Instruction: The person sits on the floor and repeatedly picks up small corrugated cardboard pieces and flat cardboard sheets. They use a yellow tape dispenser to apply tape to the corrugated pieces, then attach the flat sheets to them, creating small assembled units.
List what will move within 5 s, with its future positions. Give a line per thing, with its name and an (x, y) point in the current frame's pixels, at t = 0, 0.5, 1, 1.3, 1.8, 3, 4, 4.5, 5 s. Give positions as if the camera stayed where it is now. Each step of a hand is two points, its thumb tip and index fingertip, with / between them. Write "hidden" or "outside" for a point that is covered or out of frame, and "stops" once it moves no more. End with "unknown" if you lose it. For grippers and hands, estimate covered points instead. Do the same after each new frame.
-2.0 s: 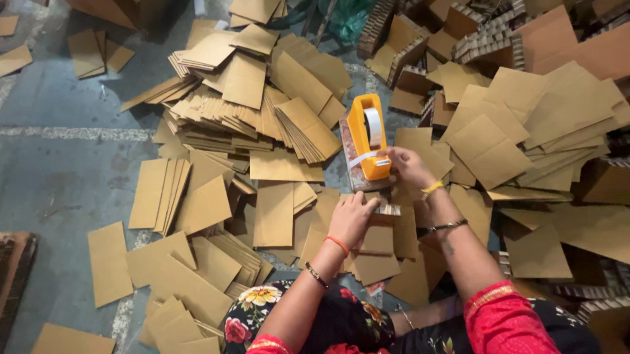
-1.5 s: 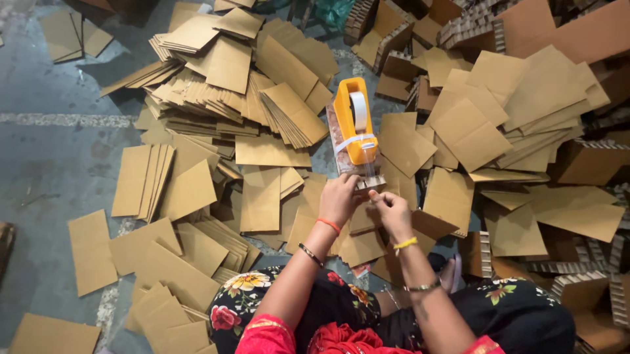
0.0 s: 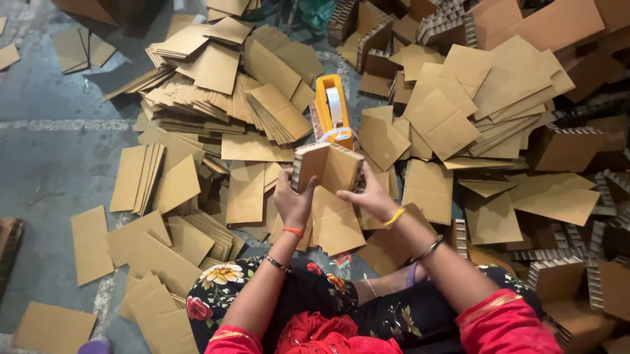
corrugated cardboard corner with sheet: (327, 167) (341, 203) (345, 197) (345, 194) (349, 199) (344, 186) (353, 182) (349, 179) (349, 176)
left hand: (316, 179)/(296, 176) (331, 207)/(332, 182) (335, 193)/(335, 177) (342, 190)/(336, 175) (332, 189)/(340, 176) (332, 189)/(337, 173) (338, 191)/(343, 173) (334, 186)/(341, 167) (336, 180)/(343, 165)
right hand: (343, 192)/(347, 169) (352, 198)/(347, 184) (338, 135)/(345, 144) (350, 189)/(353, 198) (347, 161)/(349, 160) (347, 187)/(353, 172) (357, 187)/(366, 171) (349, 152)/(353, 156) (352, 158)/(358, 155)

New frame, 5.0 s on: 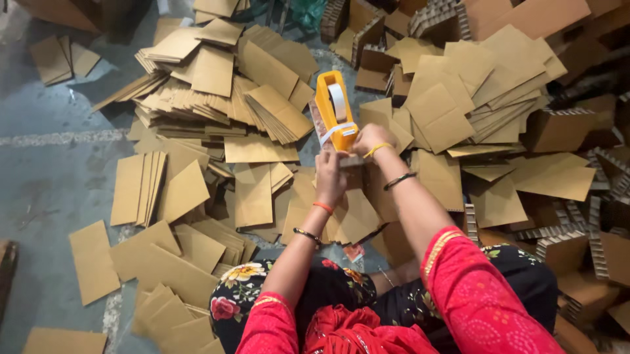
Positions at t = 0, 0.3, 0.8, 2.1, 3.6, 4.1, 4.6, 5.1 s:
corrugated cardboard corner with sheet: (350, 167) (361, 173) (425, 118) hidden hidden hidden hidden hidden
corrugated cardboard corner piece: (558, 131) (558, 131) (558, 131) (595, 101) (347, 208) (355, 194) (357, 191) (344, 196)
flat cardboard sheet: (438, 179) (438, 179) (438, 179) (438, 179) (438, 179) (437, 176) (436, 174) (349, 202)
left hand: (339, 172)/(346, 156) (361, 188)/(367, 176) (356, 181)/(349, 162) (324, 178)/(321, 169) (340, 176)/(342, 175) (337, 186)/(340, 178) (340, 189)/(345, 176) (345, 173)/(355, 172)
right hand: (351, 149)/(357, 146) (370, 168)/(367, 158) (410, 167)/(412, 152) (578, 128)/(596, 123) (368, 204)/(350, 178) (402, 168)/(411, 154) (414, 187)/(436, 152) (351, 212)/(359, 199)

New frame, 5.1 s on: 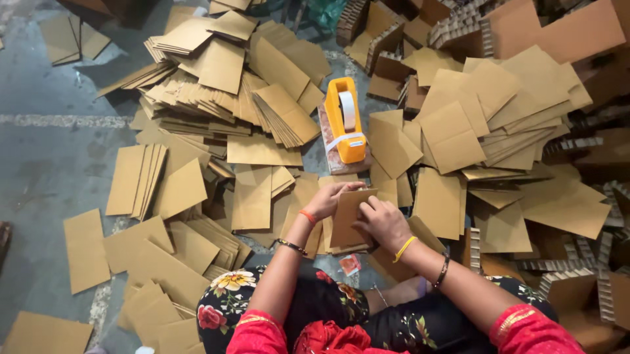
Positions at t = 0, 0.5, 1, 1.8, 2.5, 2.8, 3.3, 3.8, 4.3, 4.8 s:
corrugated cardboard corner piece: (348, 211) (349, 211) (350, 213) (360, 206) (358, 209) (361, 201) (362, 190) (364, 185) (363, 186) (376, 192)
flat cardboard sheet: (352, 218) (360, 212) (361, 217) (361, 197) (358, 214) (361, 210) (363, 198) (363, 197) (366, 195) (378, 185)
left hand: (351, 187)/(363, 186) (357, 195)/(362, 188) (355, 189)/(362, 189) (352, 210)/(355, 186) (352, 213)/(358, 192) (347, 199)/(351, 184) (345, 185)/(349, 170) (348, 183)/(354, 168) (346, 182)/(356, 167) (361, 203)/(371, 192)
right hand: (355, 227)/(364, 215) (374, 215)/(385, 203) (370, 220)/(380, 196) (365, 203)/(363, 192) (374, 209)/(369, 189) (373, 200)/(372, 186) (355, 130)/(362, 134) (368, 186)/(378, 185) (364, 157)/(365, 156) (383, 177)/(387, 161)

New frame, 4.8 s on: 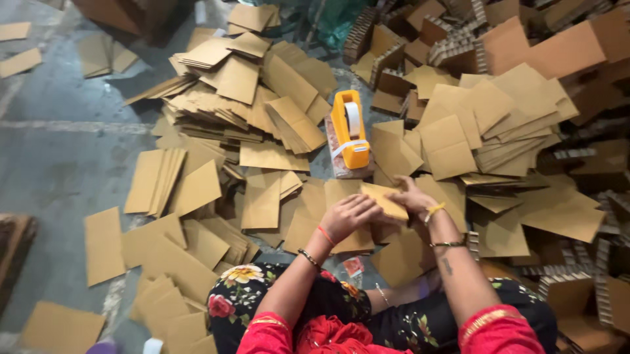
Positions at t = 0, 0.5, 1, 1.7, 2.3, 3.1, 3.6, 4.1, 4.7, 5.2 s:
corrugated cardboard corner piece: (382, 207) (344, 178) (363, 204) (366, 199) (376, 207) (361, 198) (368, 196) (369, 187) (401, 195) hidden
flat cardboard sheet: (384, 202) (337, 181) (363, 213) (364, 209) (376, 212) (359, 205) (368, 202) (368, 194) (401, 191) hidden
left hand: (367, 216)/(378, 206) (339, 201)/(320, 187) (350, 196)/(356, 187) (362, 197)/(358, 181) (363, 202)/(372, 190) (357, 202)/(360, 174) (353, 198)/(355, 184) (353, 193)/(351, 174) (391, 209)/(398, 197) (359, 187)/(357, 179)
right hand: (389, 195)/(393, 180) (367, 184)/(368, 167) (383, 154)/(383, 151) (370, 199)/(384, 193) (380, 189)/(379, 190) (371, 196)/(366, 183) (365, 148)/(370, 153) (367, 192)/(384, 180) (417, 187)/(411, 180) outside

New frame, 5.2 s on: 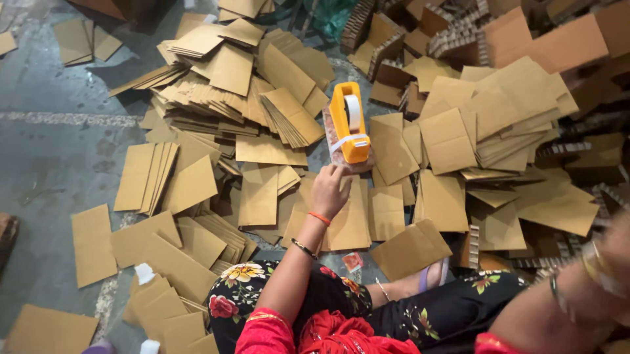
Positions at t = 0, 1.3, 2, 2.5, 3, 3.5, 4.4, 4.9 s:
corrugated cardboard corner piece: hidden hidden hidden (457, 123) (353, 203) (356, 216) (352, 222) (355, 214)
left hand: (350, 181)/(347, 172) (337, 203)/(331, 180) (340, 203)/(326, 179) (340, 202)/(325, 177) (330, 195)/(321, 172) (339, 196)/(326, 174) (346, 210)/(343, 202) (344, 206)/(351, 194)
right hand: outside/(627, 148) (579, 209)/(575, 212) unknown

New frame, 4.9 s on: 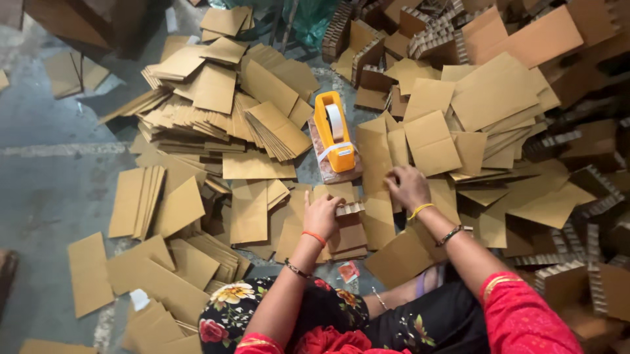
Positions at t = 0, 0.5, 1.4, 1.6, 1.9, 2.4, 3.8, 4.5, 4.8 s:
corrugated cardboard corner piece: (348, 224) (348, 222) (345, 224) (346, 223) (344, 231) (343, 229) (350, 205) (355, 211) (365, 204)
flat cardboard sheet: (384, 157) (434, 147) (349, 243) (345, 244) (341, 240) (338, 240) (346, 216) (353, 218) (366, 198)
left hand: (336, 216)/(343, 204) (336, 217)/(345, 202) (332, 233)/(346, 215) (332, 237)/(346, 215) (337, 249)/(348, 217) (336, 237)/(339, 214) (338, 197)/(341, 187) (339, 207)/(346, 196) (352, 210)/(359, 198)
right hand: (388, 179)/(392, 173) (420, 168)/(419, 161) (351, 251)/(359, 226) (341, 247)/(354, 215) (337, 235)/(347, 213) (336, 236)/(346, 212) (353, 199)/(358, 210) (353, 191)/(357, 193) (366, 181)/(364, 177)

